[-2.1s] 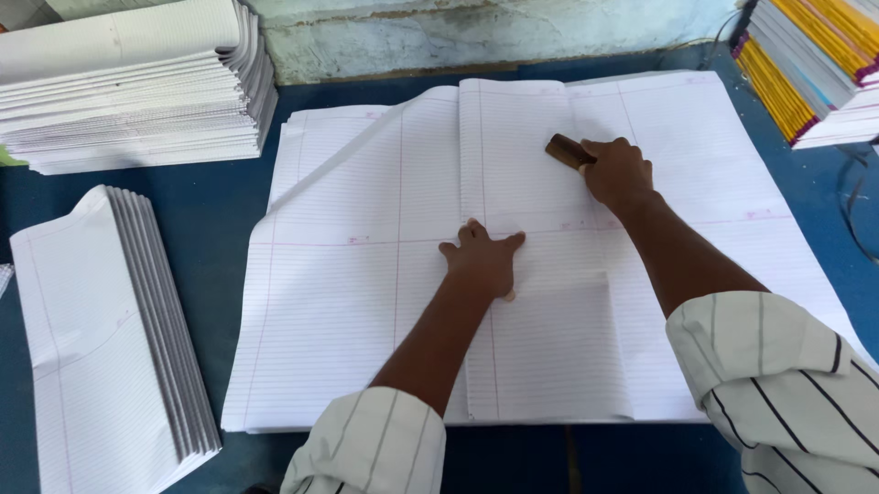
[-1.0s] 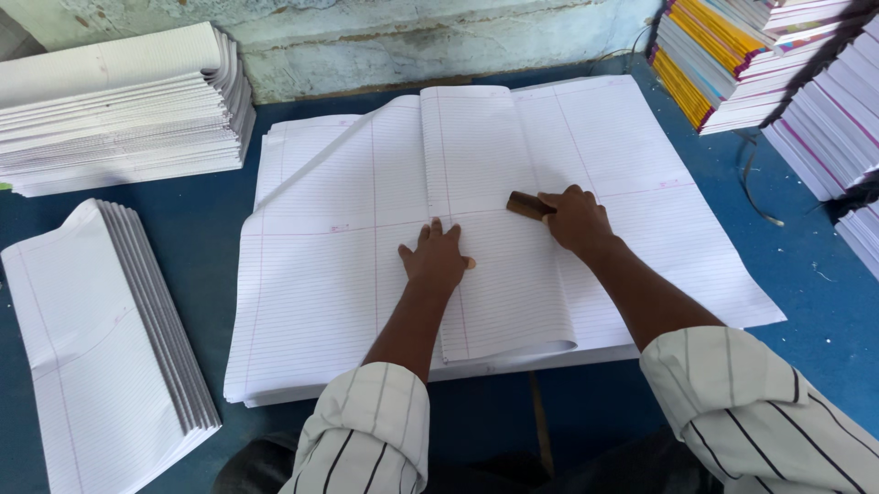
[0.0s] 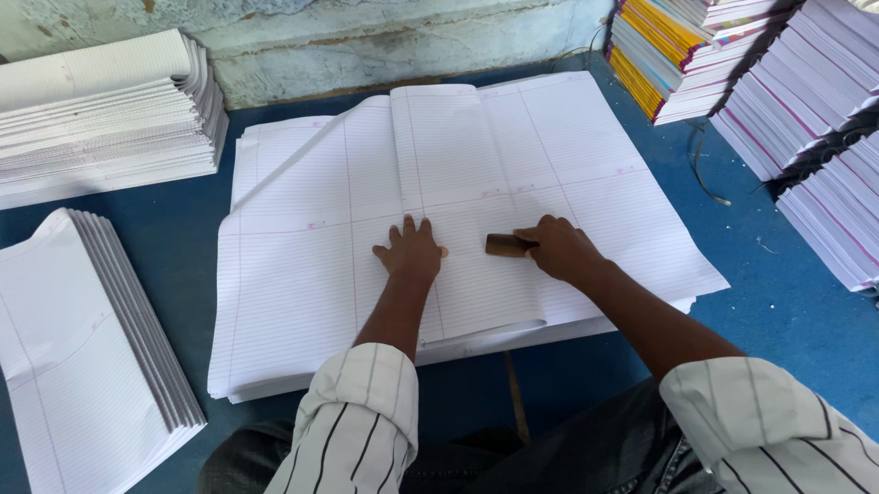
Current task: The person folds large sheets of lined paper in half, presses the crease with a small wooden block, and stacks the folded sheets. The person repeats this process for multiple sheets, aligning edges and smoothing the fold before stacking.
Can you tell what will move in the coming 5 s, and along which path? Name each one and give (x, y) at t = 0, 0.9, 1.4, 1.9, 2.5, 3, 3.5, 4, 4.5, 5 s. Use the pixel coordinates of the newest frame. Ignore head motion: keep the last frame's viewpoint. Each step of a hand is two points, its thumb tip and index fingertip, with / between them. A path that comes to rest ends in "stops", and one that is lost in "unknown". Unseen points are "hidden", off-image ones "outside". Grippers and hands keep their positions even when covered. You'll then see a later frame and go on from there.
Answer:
small brown wooden block: (511, 246) (527, 294) (534, 313) (570, 260) (730, 220) (721, 297) (708, 307) stops
left hand: (444, 251)/(424, 221) (443, 249)/(423, 220) (442, 250)/(423, 221) (444, 250)/(423, 220) (443, 251)/(422, 222) (443, 251)/(423, 221) (444, 250)/(422, 220) (444, 250)/(423, 220) (443, 250)/(409, 213) (433, 251)/(399, 241)
right hand: (530, 254)/(518, 233) (550, 299)/(529, 280) (555, 306)/(533, 298) (589, 269)/(577, 259) (727, 230)/(736, 210) (725, 283)/(721, 270) (738, 241)/(747, 228) (631, 198)/(636, 179) (527, 252)/(534, 234) (504, 250)/(521, 238)

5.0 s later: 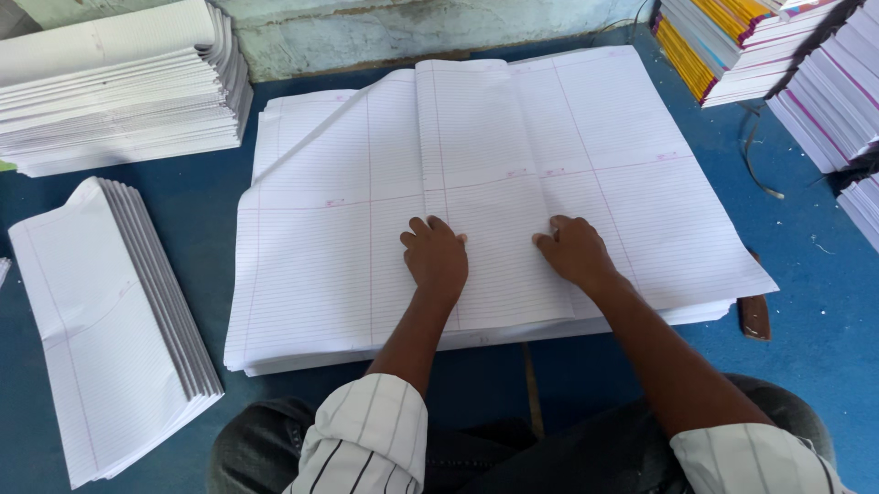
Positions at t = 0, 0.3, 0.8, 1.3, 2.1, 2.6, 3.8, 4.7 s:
folded bundle of lined paper: (485, 188) (488, 185) (485, 178) (481, 187) (382, 158) (236, 181) (77, 310) (113, 307)
left hand: (462, 238)/(429, 227) (463, 249)/(429, 225) (452, 232)/(447, 242) (443, 249)/(438, 243) (340, 234)/(333, 216) (190, 263)/(182, 247) (44, 397)/(31, 385) (91, 389)/(82, 382)
right hand: (537, 240)/(556, 228) (529, 231)/(536, 231) (532, 222)/(536, 219) (520, 240)/(536, 227) (422, 218)/(438, 195) (281, 244)/(295, 218) (142, 376)/(162, 356) (188, 377)/(199, 333)

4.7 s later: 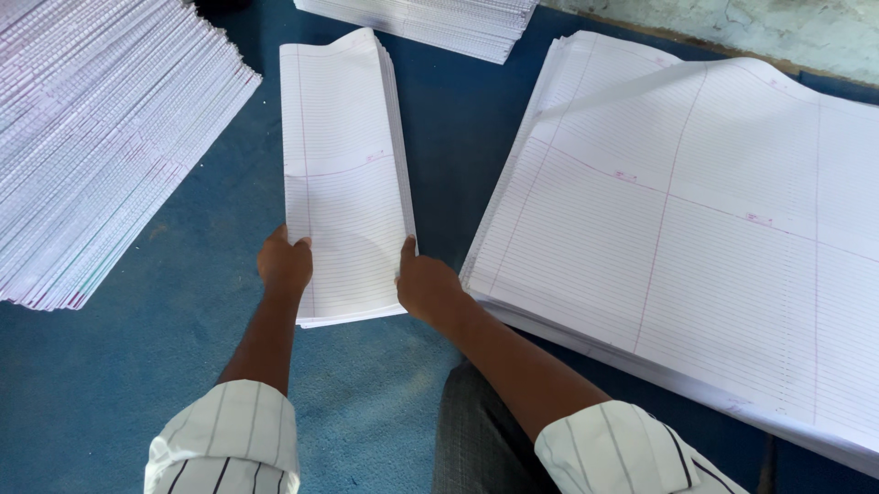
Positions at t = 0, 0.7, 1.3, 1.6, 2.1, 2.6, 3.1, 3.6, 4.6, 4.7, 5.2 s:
folded bundle of lined paper: (342, 174) (355, 199) stops
left hand: (305, 241)/(296, 230) (410, 204)/(383, 161) (608, 249)/(608, 214) (663, 295)/(658, 269) (732, 346)/(731, 320) (834, 417)/(826, 374) outside outside outside outside outside
right hand: (399, 278)/(415, 240) (446, 209)/(452, 174) (649, 234)/(652, 218) (746, 283)/(749, 272) (849, 346)/(848, 340) outside outside outside outside outside outside

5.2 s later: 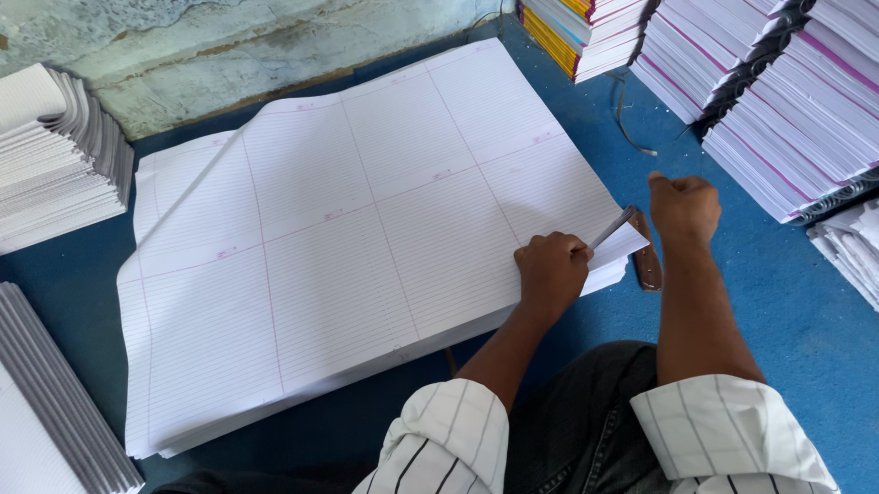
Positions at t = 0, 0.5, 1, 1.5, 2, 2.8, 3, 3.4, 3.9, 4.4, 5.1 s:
left hand: (586, 252)/(589, 259) (602, 270)/(589, 267) (590, 259)/(588, 256) (589, 253)/(591, 252) (577, 224)/(565, 213) (538, 188)/(541, 189) (526, 178)/(530, 187) (503, 165)/(515, 175) (488, 147)/(500, 165) (537, 146)/(501, 161) (536, 154)/(514, 148)
right hand: (652, 176)/(662, 194) (627, 219)/(636, 228) (633, 241)/(637, 224) (645, 232)/(645, 232) (635, 232)/(640, 240) (606, 255)/(628, 262) (616, 266)/(621, 263) (629, 275)/(624, 272) (627, 276)/(622, 273) (624, 279)/(628, 277) (623, 280)/(629, 278)

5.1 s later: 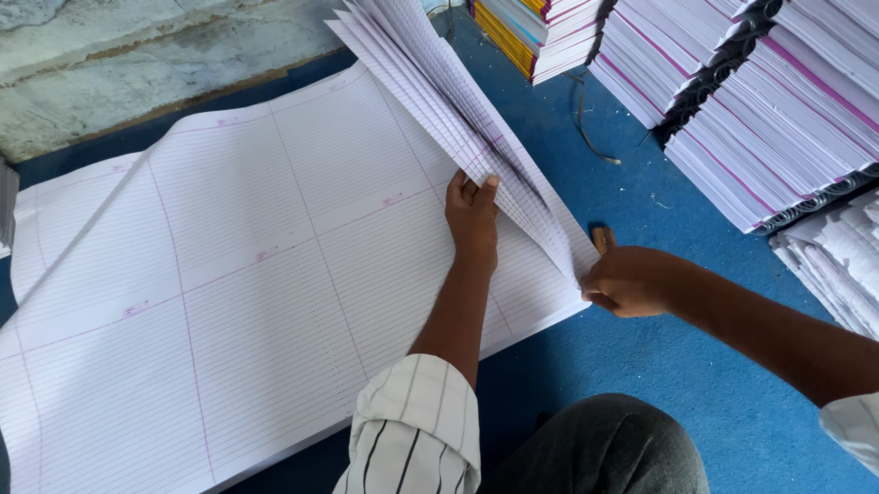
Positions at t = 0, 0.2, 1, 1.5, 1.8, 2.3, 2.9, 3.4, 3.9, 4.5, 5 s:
left hand: (496, 176)/(472, 166) (498, 184)/(435, 157) (503, 177)/(498, 173) (498, 181)/(500, 176) (492, 193)/(439, 156) (502, 174)/(497, 173) (497, 178)/(503, 179) (490, 183)/(497, 188) (474, 183)/(484, 183) (479, 172)/(472, 157) (495, 178)/(469, 164)
right hand: (592, 308)/(597, 304) (587, 308)/(594, 306) (588, 308)/(592, 304) (588, 308)/(591, 303) (587, 307)/(591, 304) (589, 307)/(592, 303) (589, 307)/(592, 303) (593, 308)/(626, 285) (526, 189)/(538, 207) (515, 189)/(541, 181) (561, 202)/(564, 202)

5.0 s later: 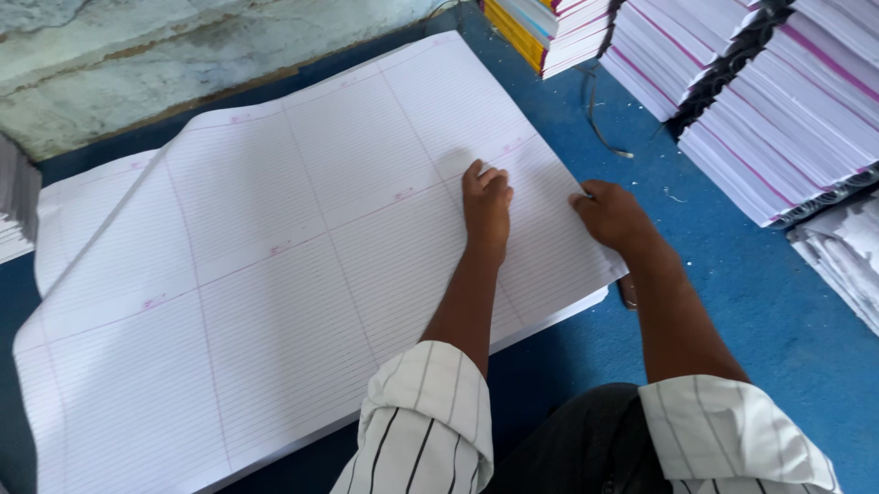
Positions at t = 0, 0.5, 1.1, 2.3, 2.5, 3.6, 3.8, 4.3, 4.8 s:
bunch of large lined sheets: (328, 232) (331, 237) (331, 233) (337, 232) (337, 227) (340, 216) (339, 215) (348, 216) (346, 217)
left hand: (504, 173)/(479, 161) (597, 297)/(564, 239) (586, 317)/(555, 239) (450, 324)/(473, 324) (389, 353)/(406, 346) (84, 472)/(103, 455) (58, 476)/(83, 460) (64, 402)/(79, 419) (50, 378)/(65, 388)
right hand: (572, 197)/(575, 196) (572, 200)/(579, 197) (579, 195)/(581, 193) (599, 204)/(603, 201) (599, 211)/(607, 206) (600, 197)/(608, 200) (602, 205)/(611, 218) (579, 157)/(594, 189) (563, 167)/(571, 166)

